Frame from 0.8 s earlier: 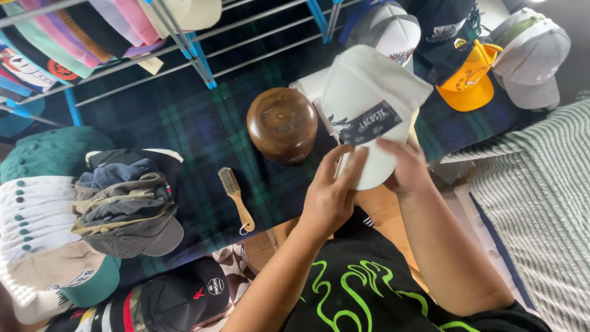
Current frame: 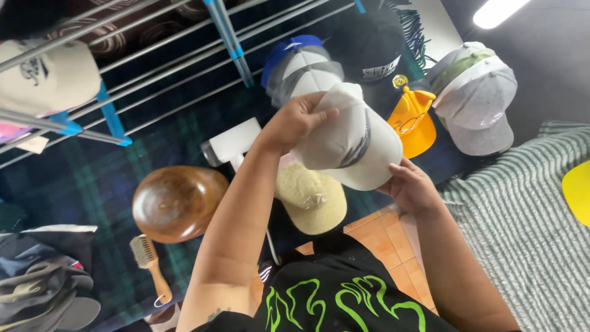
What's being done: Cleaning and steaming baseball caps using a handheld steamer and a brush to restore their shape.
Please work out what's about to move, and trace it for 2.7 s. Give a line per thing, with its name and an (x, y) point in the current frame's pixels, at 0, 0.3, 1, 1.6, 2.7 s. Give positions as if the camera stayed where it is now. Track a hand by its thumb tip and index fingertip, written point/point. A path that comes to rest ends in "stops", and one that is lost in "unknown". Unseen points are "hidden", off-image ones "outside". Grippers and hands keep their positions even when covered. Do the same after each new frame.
white Lacoste cap: (348, 138) (344, 104) (320, 110) (313, 106) (308, 100)
cap stack topped by pale yellow cap: (309, 194) (309, 194) (301, 204) (301, 192) (301, 192)
left hand: (336, 114)/(340, 101) (303, 117)/(295, 106) (299, 192)/(297, 180) (302, 120)/(273, 117) (296, 87)/(271, 103)
right hand: (393, 163)/(385, 152) (378, 137)/(376, 126) (346, 141)/(346, 133) (337, 124)/(350, 116) (317, 77)/(334, 80)

